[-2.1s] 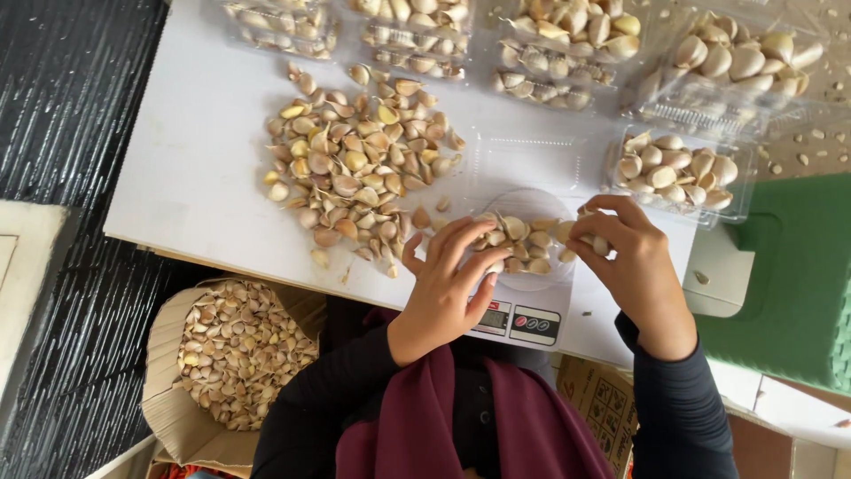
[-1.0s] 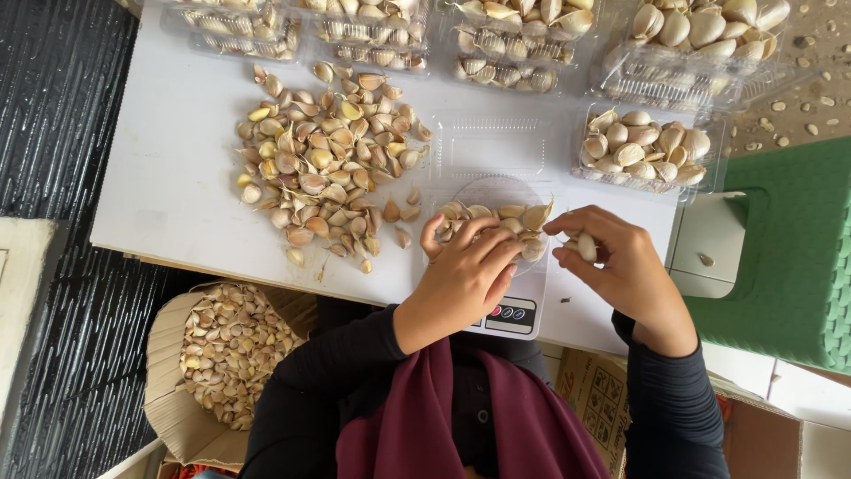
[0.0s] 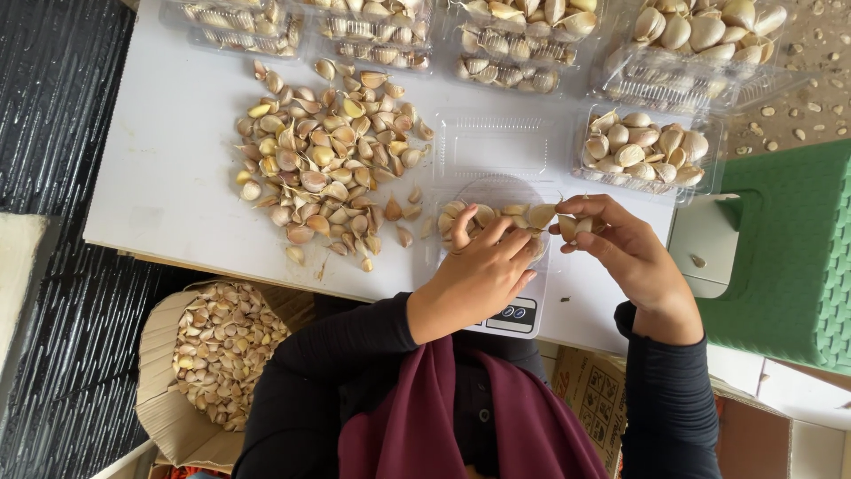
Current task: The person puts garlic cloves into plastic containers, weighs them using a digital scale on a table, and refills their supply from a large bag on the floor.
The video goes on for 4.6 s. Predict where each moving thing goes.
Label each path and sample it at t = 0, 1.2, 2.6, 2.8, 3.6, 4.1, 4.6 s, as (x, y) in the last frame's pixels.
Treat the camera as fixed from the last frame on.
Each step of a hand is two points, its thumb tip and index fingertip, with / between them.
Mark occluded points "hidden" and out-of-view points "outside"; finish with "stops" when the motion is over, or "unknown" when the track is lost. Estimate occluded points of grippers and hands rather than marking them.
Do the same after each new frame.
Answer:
small handful of garlic cloves: (576, 228) (590, 231) hidden hidden hidden (574, 229) (541, 236)
left hand: (534, 269)/(535, 245) (523, 270)/(534, 256) (527, 275)/(540, 262) (527, 277)/(545, 262) (507, 262)/(517, 240) (511, 266)/(522, 248) (478, 251)/(486, 223)
right hand: (574, 234)/(562, 211) (564, 241)/(570, 222) (567, 238)/(558, 233) (567, 228)/(552, 223) (540, 231)/(535, 225) (551, 230)/(561, 213) (520, 231)/(514, 215)

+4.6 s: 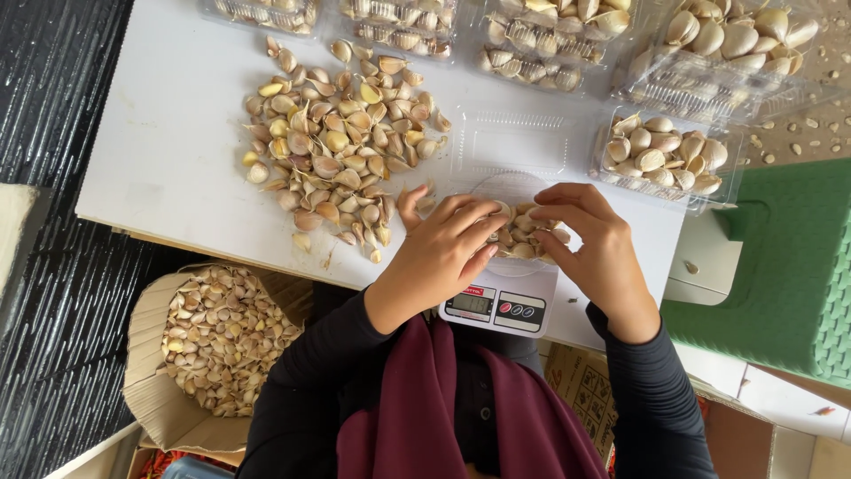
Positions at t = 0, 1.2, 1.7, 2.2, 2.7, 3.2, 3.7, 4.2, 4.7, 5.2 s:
left hand: (495, 247)/(505, 219) (474, 232)/(483, 205) (475, 241)/(483, 216) (470, 245)/(482, 220) (465, 249)/(469, 229) (475, 258)/(474, 240) (352, 237)/(273, 187) (373, 233)/(307, 171) (367, 217)/(310, 169) (362, 226)/(308, 174)
right hand: (538, 230)/(534, 213) (530, 233)/(534, 228) (513, 233)/(524, 224) (515, 237)/(513, 223) (564, 228)/(554, 220) (531, 245)/(537, 231) (408, 240)/(344, 154) (372, 187)/(307, 148) (360, 142)/(334, 138) (376, 138)/(347, 126)

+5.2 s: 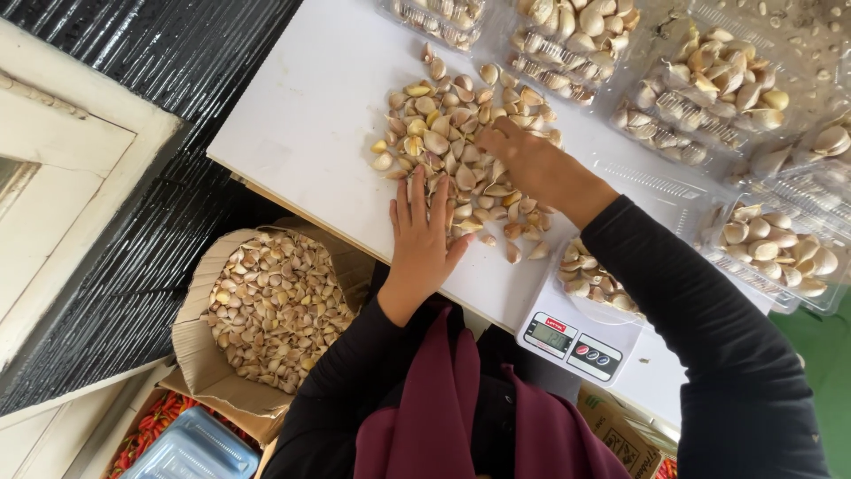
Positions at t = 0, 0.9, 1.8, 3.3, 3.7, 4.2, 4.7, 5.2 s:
handful of garlic cloves: hidden (665, 275) (702, 268) (685, 282) (704, 274) (704, 276) (698, 277) (685, 271)
left hand: (471, 237)/(443, 177) (636, 309)/(618, 274) (627, 293)/(632, 288) (664, 295)/(662, 285) (646, 307)/(646, 295) (649, 305)/(653, 308) (656, 306)/(645, 303) (660, 292)/(676, 259)
right hand: (507, 161)/(486, 144) (638, 289)/(640, 259) (689, 282)/(682, 259) (680, 309)/(677, 299) (719, 299)/(692, 287) (713, 295)/(689, 285) (697, 298)/(685, 295) (683, 292)/(682, 287)

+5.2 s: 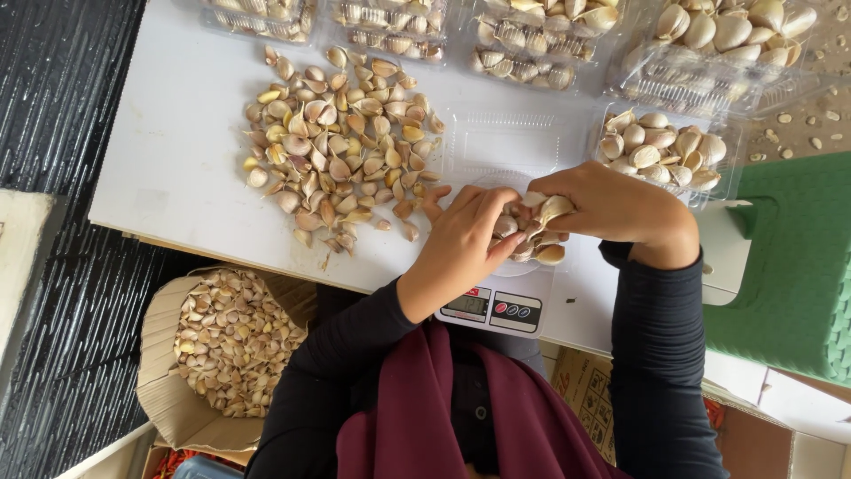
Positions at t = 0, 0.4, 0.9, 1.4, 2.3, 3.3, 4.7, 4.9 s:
handful of garlic cloves: (548, 206) (556, 208) (573, 194) (556, 200) (538, 211) (556, 204) (534, 202) (542, 210)
left hand: (520, 236)/(517, 199) (513, 221)/(517, 212) (514, 209)/(518, 210) (532, 220)/(532, 211) (530, 218)/(533, 194) (432, 188)/(427, 181) (524, 219)/(510, 203) (518, 223)/(522, 204)
right hand: (551, 228)/(551, 223) (559, 227)/(533, 210) (571, 217)/(555, 208) (538, 228)/(546, 227) (518, 237)/(550, 224) (540, 221)/(538, 219) (519, 225)/(516, 201) (530, 237)/(530, 216)

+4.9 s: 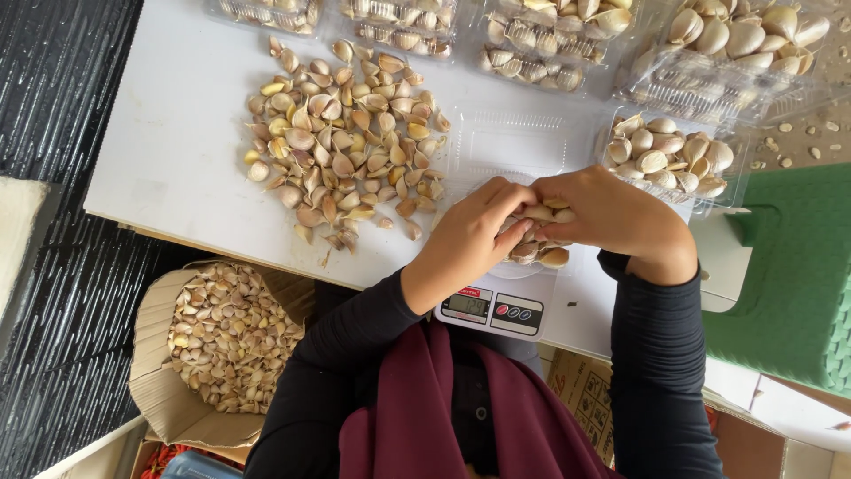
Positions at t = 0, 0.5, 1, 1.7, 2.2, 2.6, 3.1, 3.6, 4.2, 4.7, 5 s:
handful of garlic cloves: (549, 210) (567, 202) (577, 193) (577, 192) (569, 196) (552, 212) (559, 212) (574, 208) (574, 212) (539, 207) (502, 214)
yellowish garlic clove: hidden hidden (578, 185) (576, 184) (569, 188) (545, 209) (526, 213) (521, 240) (526, 242) (519, 243) (519, 243)
left hand: (526, 223)/(531, 203) (526, 226)/(525, 221) (527, 224)/(532, 223) (505, 213)/(517, 205) (514, 211)/(522, 203) (534, 222)/(538, 197) (525, 221)/(520, 207) (526, 244)/(530, 231) (519, 240)/(522, 238) (440, 224)/(478, 193) (435, 225)/(459, 212)
right hand: (536, 237)/(536, 216) (554, 217)/(534, 208) (571, 209)/(549, 191) (552, 211)/(547, 197) (558, 210)/(539, 200) (532, 233)/(494, 181) (542, 226)/(518, 166) (559, 219)/(534, 173) (557, 220)/(545, 213) (522, 220)/(514, 206) (489, 229)/(483, 217)

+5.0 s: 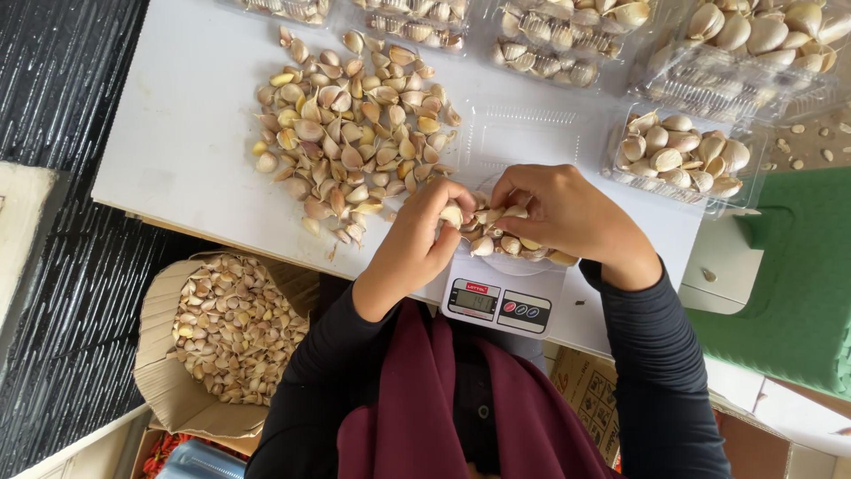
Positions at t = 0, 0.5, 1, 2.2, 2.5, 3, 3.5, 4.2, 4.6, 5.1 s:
pale garlic clove: (451, 214) hidden hidden (441, 236) (437, 235) (441, 220) (480, 217) (493, 223) (491, 220) (486, 226)
left hand: (448, 220)/(473, 208) (455, 239)/(457, 237) (458, 246)/(458, 245) (440, 245)/(462, 230) (430, 237)/(456, 222) (444, 228)/(447, 200) (488, 224)/(502, 173) (492, 241)/(495, 230) (479, 242)/(486, 229) (482, 262)/(483, 251)
right hand: (503, 225)/(497, 213) (495, 227)/(490, 223) (494, 232)/(485, 224) (490, 238)/(484, 232) (487, 237)/(478, 233) (483, 229)/(474, 219) (494, 231)/(494, 209) (506, 223)/(501, 215) (512, 221)/(508, 212) (498, 230)/(493, 219)

